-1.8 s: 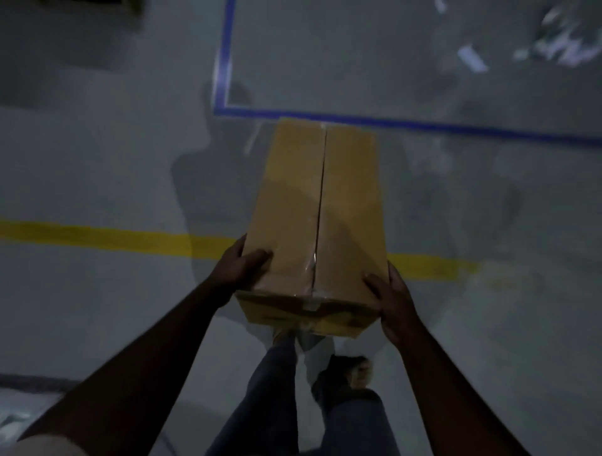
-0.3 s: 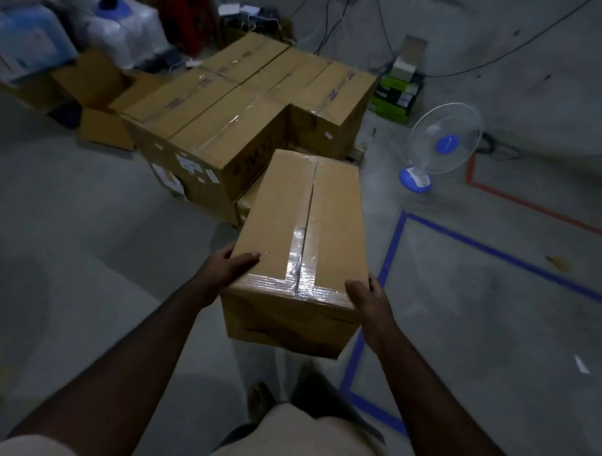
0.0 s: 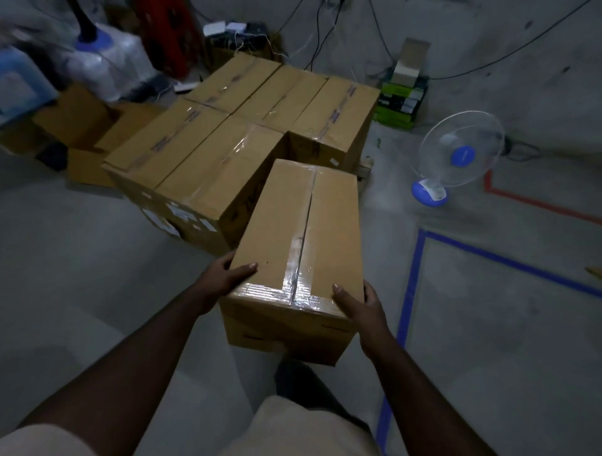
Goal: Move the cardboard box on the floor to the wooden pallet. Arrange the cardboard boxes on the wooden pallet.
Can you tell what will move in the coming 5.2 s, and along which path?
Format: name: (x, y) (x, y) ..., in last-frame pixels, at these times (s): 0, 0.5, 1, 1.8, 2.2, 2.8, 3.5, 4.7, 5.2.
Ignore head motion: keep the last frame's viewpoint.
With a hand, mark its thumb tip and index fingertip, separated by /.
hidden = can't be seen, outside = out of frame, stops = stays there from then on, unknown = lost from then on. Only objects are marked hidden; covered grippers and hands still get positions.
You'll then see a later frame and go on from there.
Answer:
taped brown cardboard box: (301, 246) (291, 184) (284, 181) stops
left hand: (257, 266)/(255, 253) (251, 198)/(251, 190) (237, 199)/(233, 189) (234, 211)/(234, 189) (231, 215)/(234, 191) (230, 202)/(231, 194) (169, 206)/(171, 200) (100, 154)/(104, 151) (114, 167)/(116, 151)
right hand: (335, 287)/(355, 273) (302, 219)/(320, 214) (276, 221)/(301, 219) (276, 224)/(306, 223) (275, 223)/(303, 221) (276, 215)/(300, 209) (210, 197)/(221, 187) (124, 168)/(143, 166) (132, 173)/(158, 171)

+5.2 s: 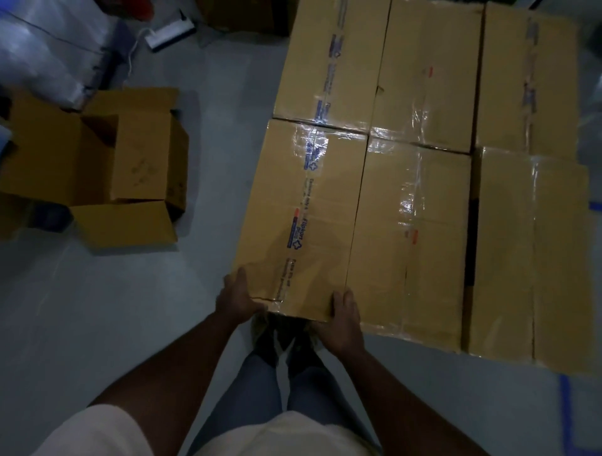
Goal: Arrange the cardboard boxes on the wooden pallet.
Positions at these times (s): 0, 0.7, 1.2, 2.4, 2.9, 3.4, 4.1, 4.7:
left hand: (269, 310)/(239, 267) (269, 297)/(240, 264) (279, 307)/(263, 276) (362, 336)/(361, 284) (377, 341)/(361, 291) (438, 377)/(436, 351) outside outside
right hand: (312, 319)/(335, 293) (313, 308)/(341, 290) (336, 329)/(355, 307) (438, 354)/(474, 312) (466, 355)/(498, 314) (520, 388)/(516, 377) outside outside

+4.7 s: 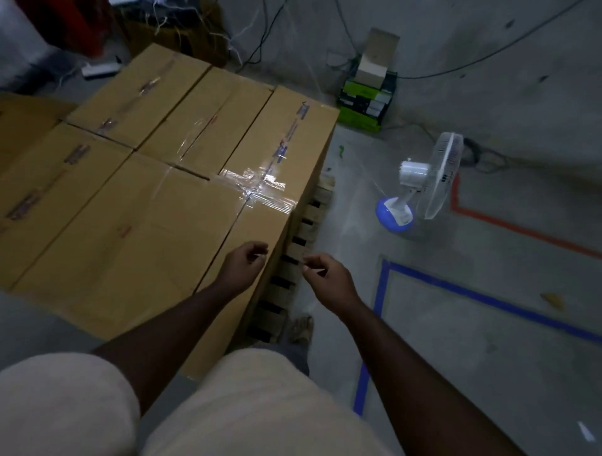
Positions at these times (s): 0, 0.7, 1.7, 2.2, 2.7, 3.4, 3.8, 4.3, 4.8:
left hand: (261, 258)/(265, 247) (334, 156)/(329, 149) (307, 102)/(289, 102) (311, 81)/(300, 85) (321, 76)/(312, 83) (311, 89)/(310, 114) (314, 91)/(317, 116) (311, 94)/(320, 115) (306, 88)/(310, 108)
right hand: (305, 266)/(304, 258) (366, 133)/(359, 132) (311, 75)/(303, 79) (308, 58)/(299, 66) (312, 56)/(304, 66) (286, 79)/(270, 94) (289, 81)/(270, 98) (286, 87)/(272, 101) (283, 78)/(271, 91)

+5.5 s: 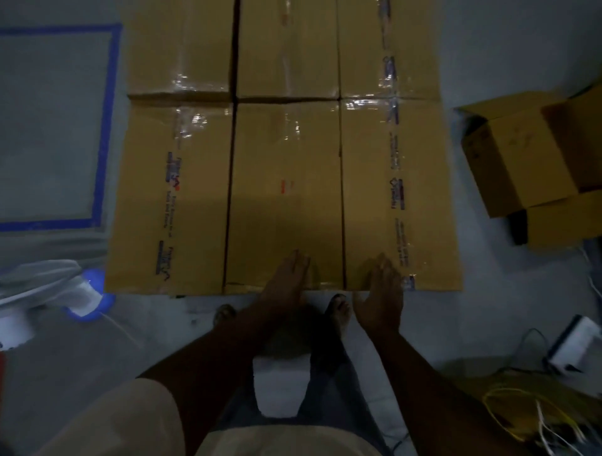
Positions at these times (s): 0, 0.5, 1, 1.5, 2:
left hand: (308, 298)/(305, 255) (358, 293)/(353, 244) (351, 294)/(350, 247) (348, 295)/(351, 246) (352, 276)/(351, 257)
right hand: (357, 297)/(377, 268) (366, 307)/(375, 270) (389, 293)/(414, 263) (400, 297)/(443, 271) (411, 297)/(409, 271)

